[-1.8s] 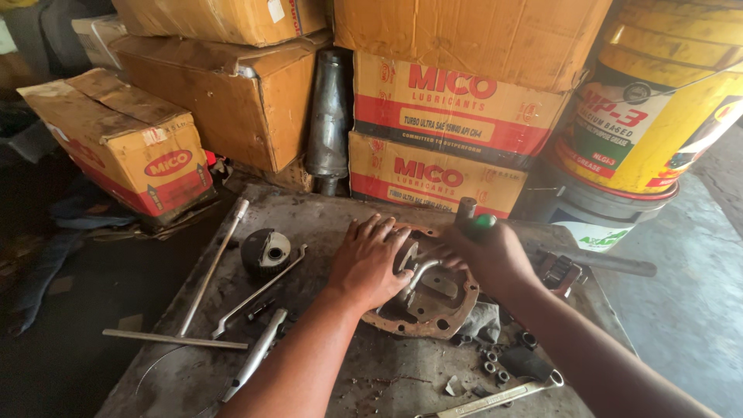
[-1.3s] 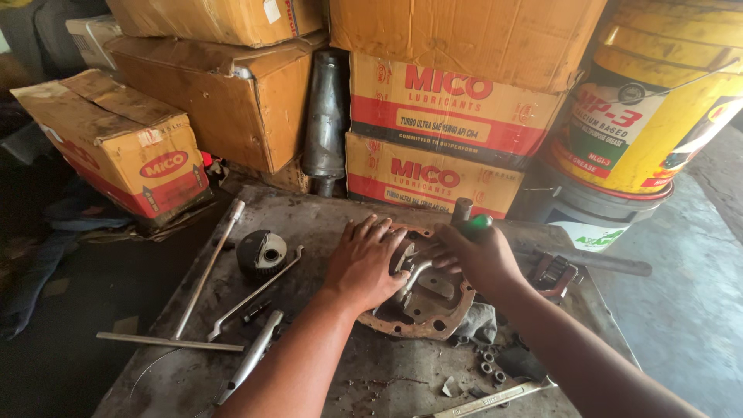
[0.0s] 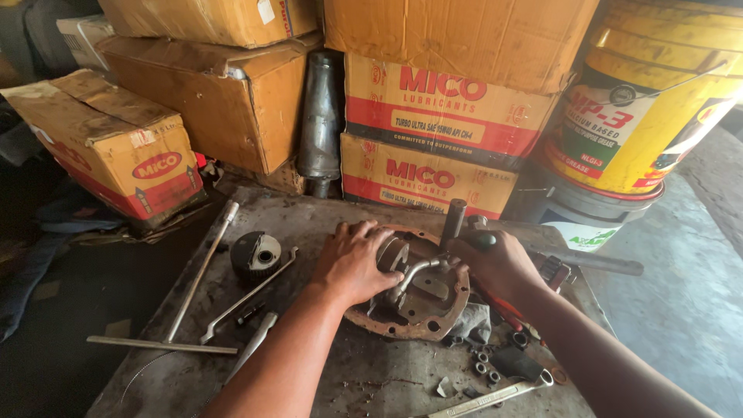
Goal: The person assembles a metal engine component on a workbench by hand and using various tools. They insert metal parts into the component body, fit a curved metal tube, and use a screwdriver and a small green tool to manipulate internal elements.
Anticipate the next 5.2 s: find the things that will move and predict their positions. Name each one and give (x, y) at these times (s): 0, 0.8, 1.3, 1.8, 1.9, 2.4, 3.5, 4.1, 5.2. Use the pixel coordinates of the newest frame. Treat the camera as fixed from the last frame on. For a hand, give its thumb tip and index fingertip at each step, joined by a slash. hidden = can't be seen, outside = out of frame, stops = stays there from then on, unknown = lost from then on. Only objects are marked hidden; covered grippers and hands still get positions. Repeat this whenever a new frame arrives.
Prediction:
green-handled screwdriver: (481, 242) (465, 250) (488, 239) hidden hidden hidden (477, 248) (478, 251) (486, 235)
right hand: (452, 247)/(451, 250) (445, 262)/(443, 255) (458, 252)/(456, 256) (483, 258)/(470, 254) (481, 262)/(466, 257) (516, 288)/(494, 280) (484, 237)/(485, 237) (473, 244)/(475, 239) (481, 227)/(478, 238)

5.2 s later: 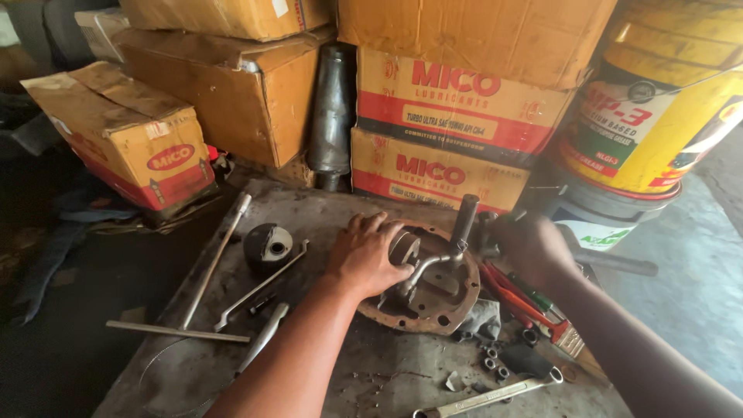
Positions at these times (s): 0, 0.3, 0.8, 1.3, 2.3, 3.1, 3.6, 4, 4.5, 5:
green-handled screwdriver: (498, 234) (500, 230) (498, 230) (462, 283) (381, 404) stops
grey cloth rag: (482, 320) (482, 320) (482, 320) (482, 320) hidden (495, 296) (451, 160) (433, 181) (434, 196) (436, 186)
round metal engine component with curved tube: (421, 279) (420, 280) (420, 282) (419, 278) (403, 276) (417, 273) (411, 286) stops
left hand: (408, 273)/(397, 220) (407, 274)/(396, 221) (408, 275)/(396, 221) (407, 273)/(397, 221) (356, 223)/(342, 201) (400, 234)/(384, 206) (440, 171)/(456, 182) (457, 166)/(444, 161) (404, 169)/(404, 151) (438, 184)/(447, 187)
right hand: (492, 225)/(488, 237) (490, 242)/(484, 242) (484, 237)/(475, 247) (431, 263)/(430, 261) (418, 305)/(422, 291) (507, 275)/(496, 268) (452, 208)/(448, 177) (448, 201)/(430, 209) (429, 212)/(426, 182) (471, 174)/(434, 178)

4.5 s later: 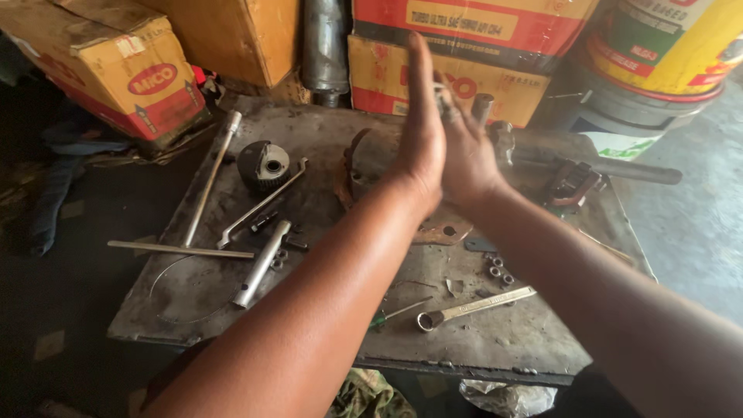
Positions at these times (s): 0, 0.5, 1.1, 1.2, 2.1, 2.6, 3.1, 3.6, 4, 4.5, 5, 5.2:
grey cloth rag: (442, 102) (445, 89) (445, 136) (438, 136) (440, 112) (445, 129) (449, 144) (458, 121) (437, 110) (428, 93) (405, 131) (412, 131)
left hand: (406, 64)/(407, 52) (448, 88)/(459, 96) (455, 86)/(479, 115) (448, 89)/(469, 115) (419, 69)/(428, 78) (463, 81)/(460, 117) (452, 108)/(457, 136) (462, 121)/(461, 149) (462, 121)/(444, 137) (426, 70)/(439, 90) (394, 67)/(403, 113) (404, 72)/(404, 110)
right hand: (437, 125)/(434, 90) (489, 67)/(444, 84) (544, 52)/(450, 101) (536, 47)/(450, 100) (435, 151)/(427, 113) (468, 116)/(450, 115) (465, 118)/(441, 132) (466, 92)/(457, 100) (445, 116)/(442, 111) (451, 112)/(414, 126) (485, 224)/(485, 207) (494, 246)/(486, 222)

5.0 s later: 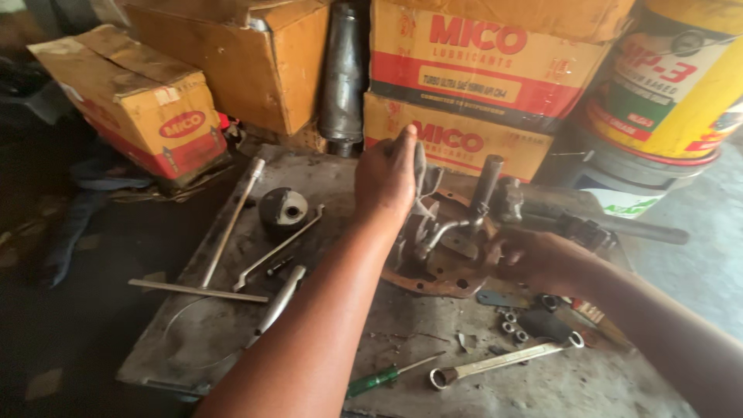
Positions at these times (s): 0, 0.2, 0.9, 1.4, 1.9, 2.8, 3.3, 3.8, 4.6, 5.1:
grey cloth rag: (420, 180) (427, 180) (436, 181) (483, 195) (444, 265) (433, 259) (388, 337) stops
flat dark scraper blade: (499, 300) (499, 300) hidden hidden (487, 207) (482, 220) (480, 265) (480, 263) (468, 264) (463, 266)
left hand: (410, 124)/(417, 163) (419, 128)/(418, 160) (434, 136)/(431, 178) (480, 163)/(477, 185) (460, 234)/(466, 237) (460, 249)/(449, 254) (435, 275)/(424, 272) (448, 305)/(424, 276) (443, 304)/(418, 278) (426, 283)/(413, 275)
right hand: (493, 268)/(493, 252) (502, 290)/(494, 266) (524, 255)/(519, 242) (508, 197)/(493, 194) (511, 181)/(499, 181) (509, 198)/(493, 198) (493, 261)/(482, 255) (484, 263)/(479, 262) (480, 265)/(471, 261) (468, 263)/(461, 257)

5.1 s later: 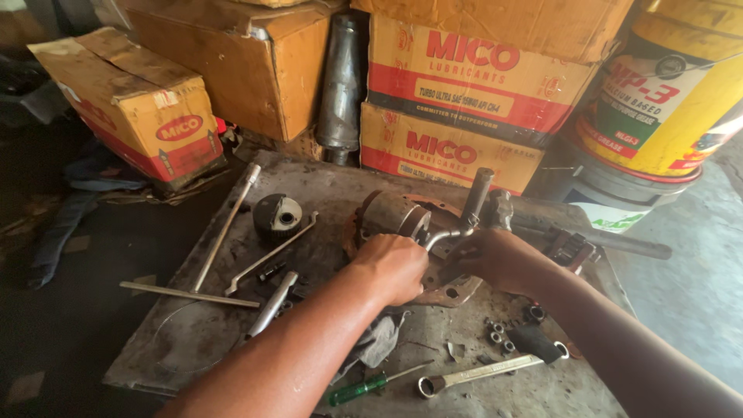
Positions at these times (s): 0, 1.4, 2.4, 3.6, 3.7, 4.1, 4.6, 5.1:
flat dark scraper blade: (449, 272) (443, 276) (443, 275) (442, 277) (437, 280) (439, 277) (435, 281) (439, 276)
right hand: (454, 269)/(448, 263) (454, 274)/(448, 269) (461, 279)/(444, 272) (471, 279)/(444, 277) (457, 277)/(442, 273) (448, 278)/(440, 270) (456, 279)/(437, 278) (450, 278)/(443, 269)

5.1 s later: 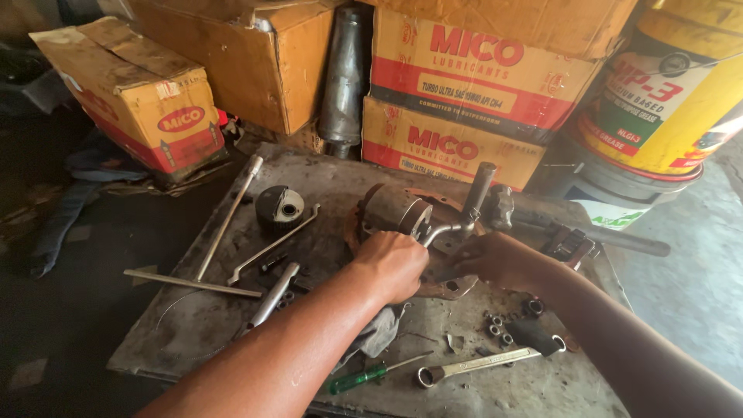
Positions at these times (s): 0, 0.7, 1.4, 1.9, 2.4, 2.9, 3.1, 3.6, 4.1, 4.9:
flat dark scraper blade: (442, 273) (446, 273) (438, 276) (455, 266) (469, 253) (479, 247) (465, 257) (478, 242) (452, 270) (452, 242)
left hand: (405, 276)/(402, 272) (406, 278)/(403, 276) (407, 279)/(405, 276) (413, 277)/(410, 281) (419, 277)/(415, 282) (402, 277)/(394, 271) (425, 277)/(419, 271) (436, 290)/(421, 293) (435, 307)/(422, 285) (434, 306)/(417, 279)
right hand: (453, 275)/(446, 266) (462, 276)/(442, 271) (451, 276)/(437, 272) (468, 258)/(454, 253) (486, 251)/(475, 244) (494, 250)/(483, 239) (483, 254)/(473, 246) (505, 248)/(493, 245) (459, 267)/(455, 259) (451, 266)/(443, 260)

